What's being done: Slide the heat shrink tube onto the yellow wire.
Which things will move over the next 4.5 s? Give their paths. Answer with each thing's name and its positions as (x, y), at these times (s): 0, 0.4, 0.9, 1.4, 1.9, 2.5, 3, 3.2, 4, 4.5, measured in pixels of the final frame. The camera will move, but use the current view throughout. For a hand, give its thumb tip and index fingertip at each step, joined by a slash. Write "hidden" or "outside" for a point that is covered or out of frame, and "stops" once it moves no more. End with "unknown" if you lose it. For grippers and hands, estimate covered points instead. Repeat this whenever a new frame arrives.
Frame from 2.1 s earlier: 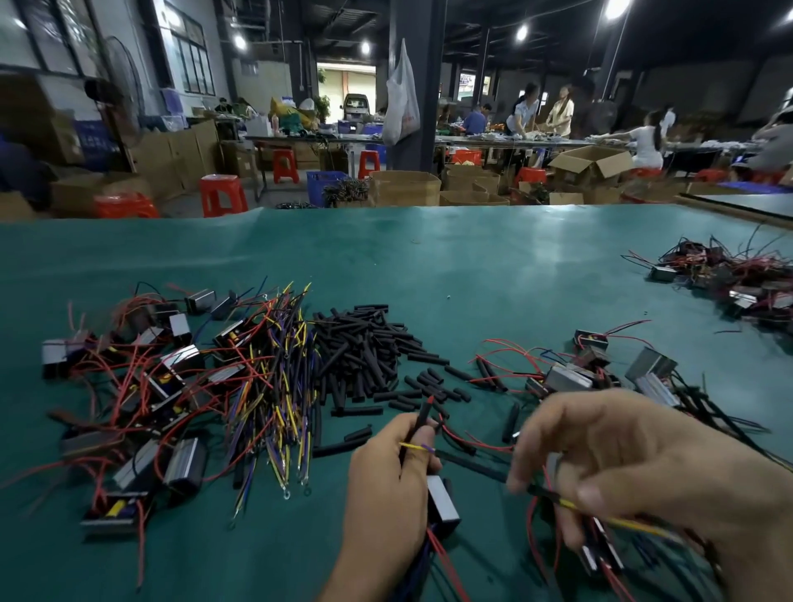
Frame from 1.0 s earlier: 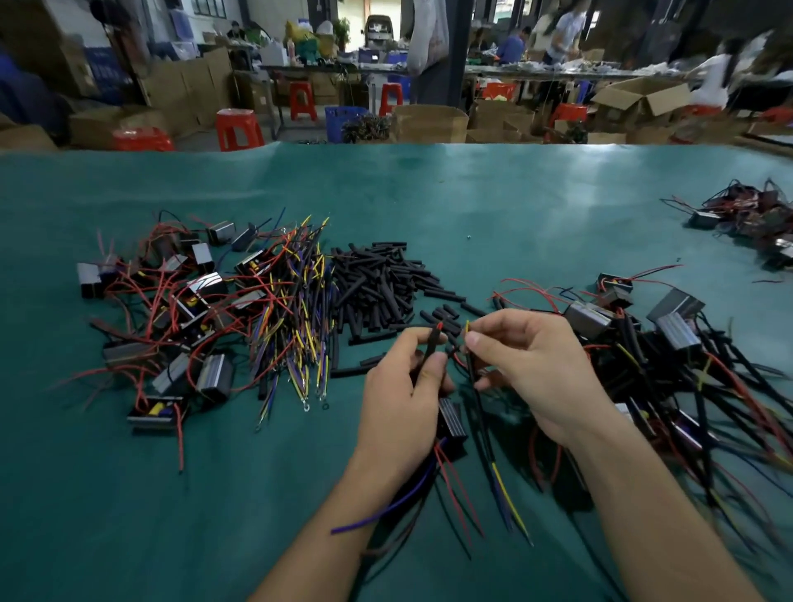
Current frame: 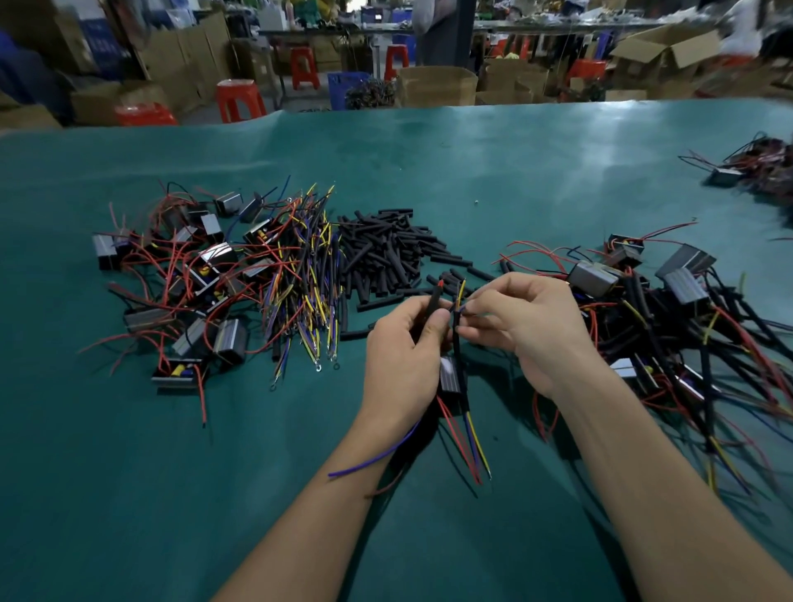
yellow and purple wires in black sleeve: (462, 385) (461, 385) (460, 388) (462, 388) (470, 398) (468, 399) (468, 401) (466, 400) (463, 406) (464, 410)
left hand: (440, 312)/(457, 307) (435, 310)/(452, 309) (440, 313)/(451, 303) (441, 314)/(456, 309) (458, 319)/(457, 319) (451, 320)/(451, 327) (453, 318)/(455, 325) (453, 318)/(454, 326) (449, 323)/(452, 319) (454, 326)/(458, 333)
right hand: (467, 309)/(473, 307) (476, 307)/(481, 312) (465, 311)/(463, 306) (461, 305)/(462, 303) (462, 313)/(462, 305) (463, 316)/(454, 308) (458, 311)/(456, 303) (456, 308)/(458, 312) (470, 319)/(455, 303) (460, 315)/(474, 334)

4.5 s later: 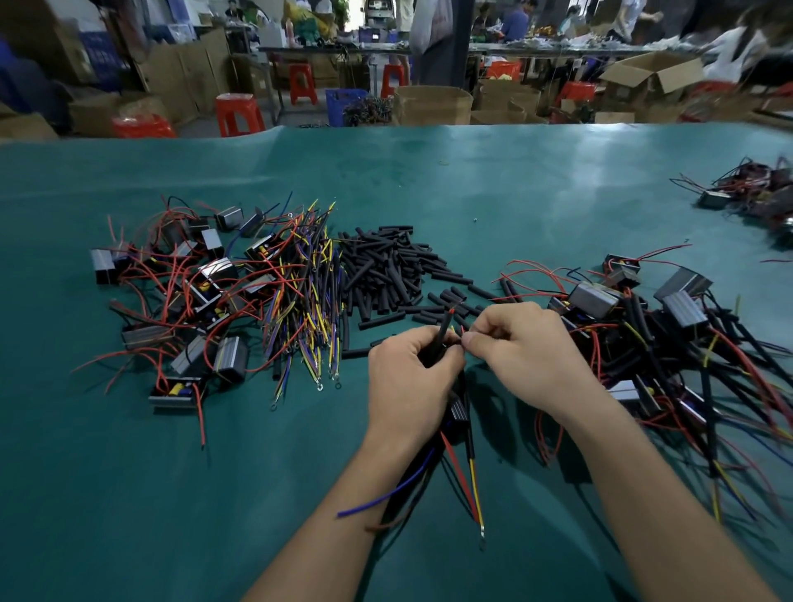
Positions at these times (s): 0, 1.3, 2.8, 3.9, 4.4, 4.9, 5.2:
metal electronic component with multicolored wires: (455, 415) (452, 401) (455, 405) (455, 405) (456, 402) stops
yellow and purple wires in black sleeve: (468, 432) (465, 419) (472, 416) (463, 415) (462, 413) (452, 416) (452, 415)
left hand: (458, 346)/(462, 353) (448, 336)/(451, 338) (455, 334)/(450, 330) (455, 337)/(462, 338) (459, 326)/(470, 320) (452, 335)/(461, 315) (453, 336)/(465, 320)
right hand: (463, 335)/(478, 354) (459, 329)/(451, 315) (476, 322)/(459, 312) (477, 319)/(474, 312) (476, 322)/(472, 312) (473, 328)/(481, 317) (467, 328)/(474, 325)

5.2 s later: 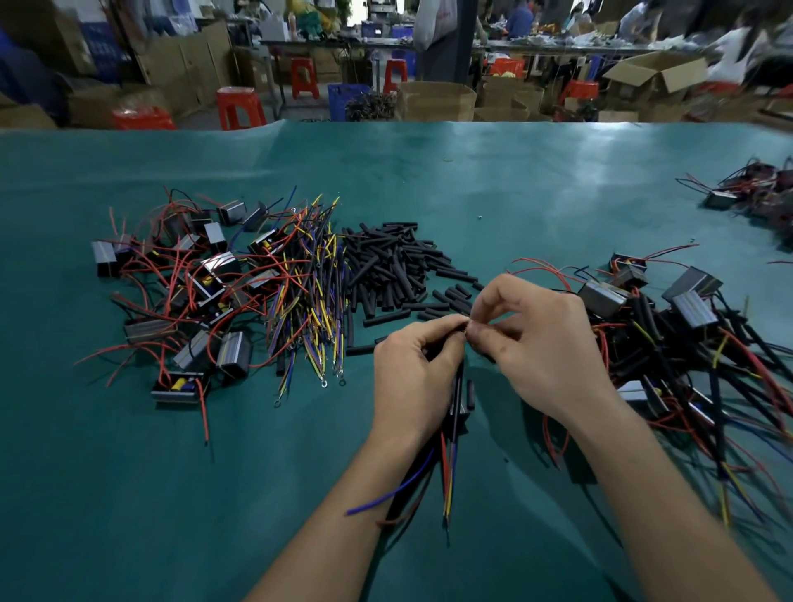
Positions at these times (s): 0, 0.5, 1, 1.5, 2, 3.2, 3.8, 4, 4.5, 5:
metal electronic component with multicolored wires: (461, 397) (455, 397) (456, 401) (461, 402) (452, 406) (458, 417) (453, 401) (454, 404) stops
yellow and purple wires in black sleeve: (456, 413) (458, 415) (465, 418) (464, 427) (460, 423) (456, 434) (456, 421) (455, 422) (463, 409) (444, 408)
black heat shrink tube: (443, 335) (440, 340) (441, 342) (457, 345) (447, 337) (462, 345) (448, 336) (448, 339) (450, 329) (451, 327)
left hand: (458, 334)/(470, 318) (456, 334)/(469, 318) (464, 332)/(471, 319) (470, 346)/(476, 338) (464, 339)/(473, 334) (471, 349)/(479, 341) (465, 338)/(465, 334) (466, 339)/(466, 336) (455, 341)/(464, 327) (448, 338)/(457, 326)
right hand: (472, 327)/(480, 323) (466, 323)/(474, 313) (470, 322)/(479, 316) (477, 336)/(493, 318) (484, 333)/(473, 327) (490, 345)/(488, 328) (473, 332)/(472, 319) (473, 333)/(476, 336) (472, 336)/(464, 310) (458, 338)/(477, 317)

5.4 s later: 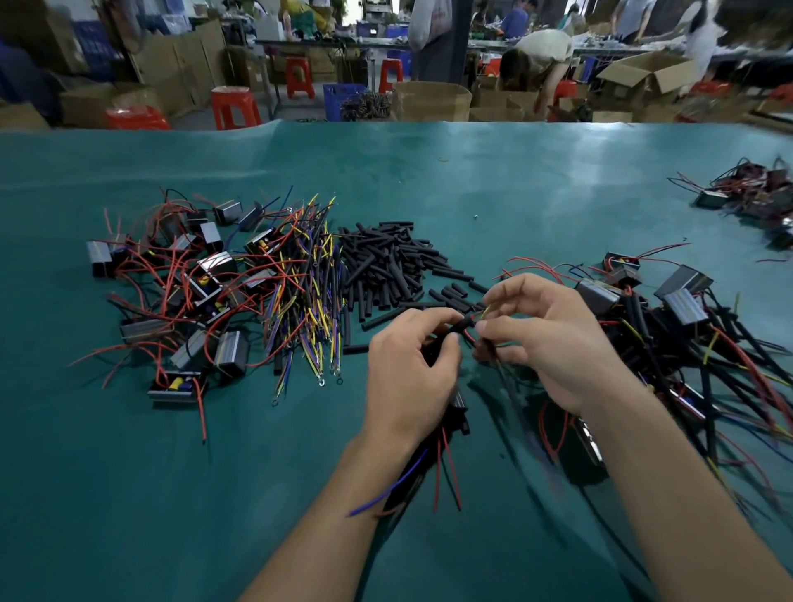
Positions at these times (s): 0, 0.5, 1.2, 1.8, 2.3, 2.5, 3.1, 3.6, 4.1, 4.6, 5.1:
yellow and purple wires in black sleeve: (511, 391) (530, 373) (542, 373) hidden hidden hidden hidden hidden hidden hidden hidden
black heat shrink tube: (457, 328) (463, 330) (469, 334) hidden hidden hidden (457, 349) (458, 345) (452, 346) (458, 344) (471, 343)
left hand: (450, 334)/(462, 316) (452, 337)/(464, 317) (454, 341)/(469, 323) (458, 347)/(480, 325) (458, 350)/(475, 335) (465, 351)/(478, 336) (460, 350)/(470, 340) (456, 350)/(453, 352) (461, 349)/(453, 351) (458, 352)/(454, 350) (453, 355)/(473, 335)
right hand: (475, 331)/(483, 305) (486, 326)/(494, 313) (485, 328)/(493, 315) (500, 332)/(501, 322) (494, 337)/(498, 337) (501, 339)/(500, 337) (468, 356)/(481, 342) (476, 348)/(485, 345) (460, 351)/(471, 345) (483, 339)/(485, 339) (488, 354)/(482, 343)

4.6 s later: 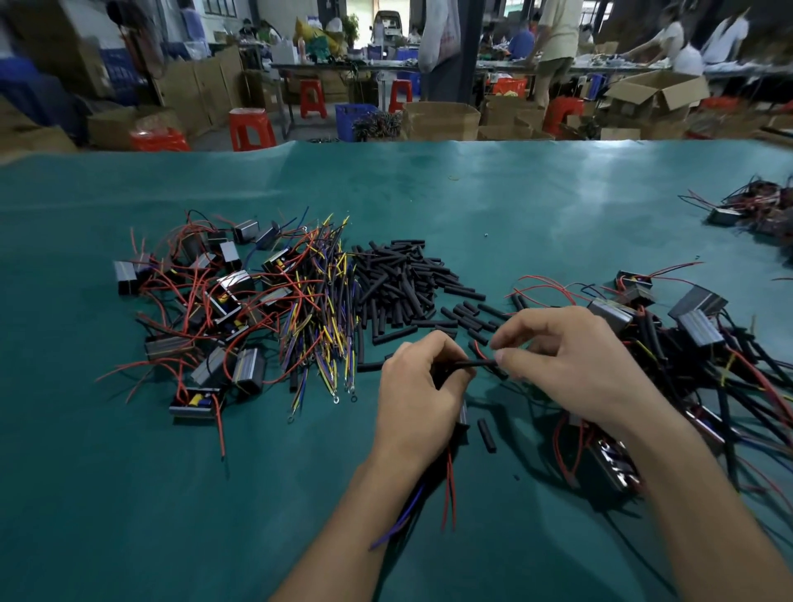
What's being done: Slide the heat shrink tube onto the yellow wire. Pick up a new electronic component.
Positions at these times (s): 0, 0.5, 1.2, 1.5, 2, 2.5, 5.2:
left hand: (471, 371)/(467, 369) (466, 374)/(485, 354) (462, 376)/(471, 358) (461, 363)/(470, 360) (468, 359)/(472, 359) (470, 363)/(477, 359) unknown
right hand: (496, 358)/(498, 359) (501, 374)/(495, 363) (488, 369)/(484, 362) (497, 361)/(502, 357) (484, 362)/(493, 358) (493, 365)/(501, 357) (218, 329)/(225, 310)

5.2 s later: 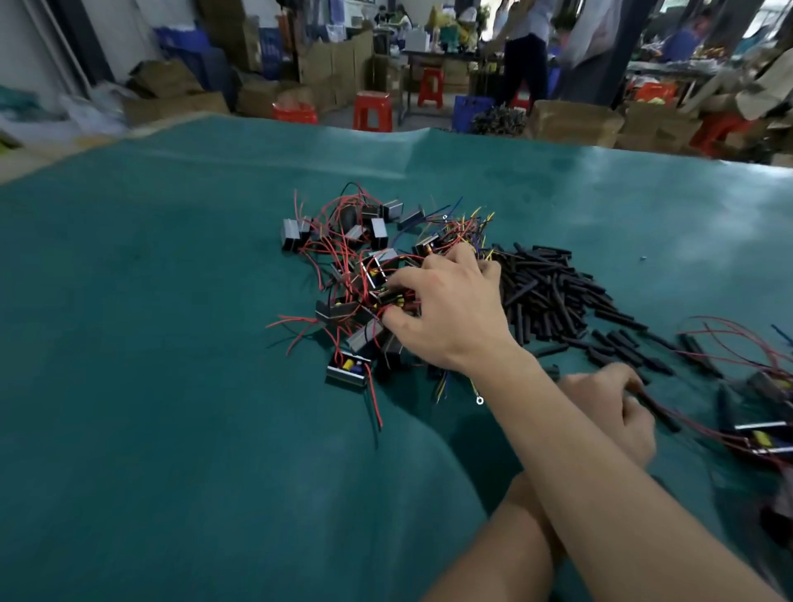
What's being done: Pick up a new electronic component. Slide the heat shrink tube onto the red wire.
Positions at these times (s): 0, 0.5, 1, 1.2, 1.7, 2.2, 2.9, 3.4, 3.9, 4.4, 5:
pair of metal components with red wires: (359, 304) (341, 275) (678, 243) outside (657, 461) (617, 440) (598, 451) (612, 445) (641, 445) (621, 472) (644, 481)
right hand: (385, 304)/(386, 285) (349, 221)/(358, 244) (775, 63)/(725, 130) (723, 355)/(739, 401) (667, 380)/(654, 376) outside/(685, 538) outside outside (642, 447)/(667, 443) (652, 452)/(632, 458) (702, 388)/(726, 379)

